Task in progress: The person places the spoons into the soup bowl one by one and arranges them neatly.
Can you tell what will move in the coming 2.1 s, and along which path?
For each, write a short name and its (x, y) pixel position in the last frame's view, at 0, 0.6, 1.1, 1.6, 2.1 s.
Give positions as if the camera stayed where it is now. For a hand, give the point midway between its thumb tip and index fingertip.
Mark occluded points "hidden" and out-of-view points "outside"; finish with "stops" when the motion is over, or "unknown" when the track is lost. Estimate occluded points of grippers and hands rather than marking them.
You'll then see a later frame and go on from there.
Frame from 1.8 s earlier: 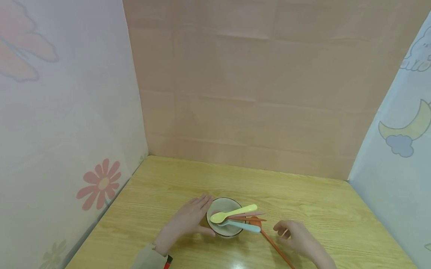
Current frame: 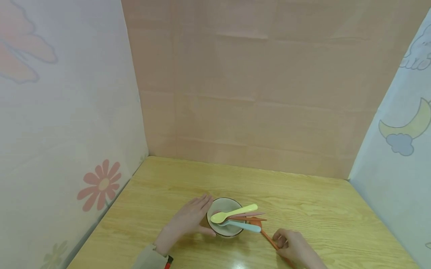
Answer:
orange plastic spoon: (272, 242) (272, 241) (274, 240) (278, 224) (281, 211)
right hand: (279, 251) (282, 253) (284, 248) (288, 235) (292, 221)

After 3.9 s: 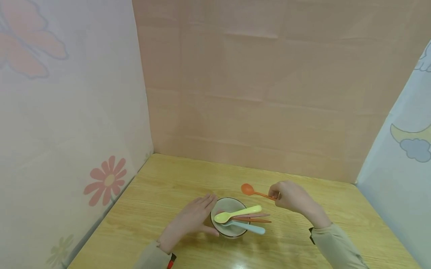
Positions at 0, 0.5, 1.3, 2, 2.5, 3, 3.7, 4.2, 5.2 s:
orange plastic spoon: (265, 196) (259, 197) (250, 200) (243, 206) (240, 209) (238, 209) stops
right hand: (279, 204) (273, 204) (267, 204) (260, 207) (256, 209) (252, 209) (247, 207) (252, 206) (271, 207)

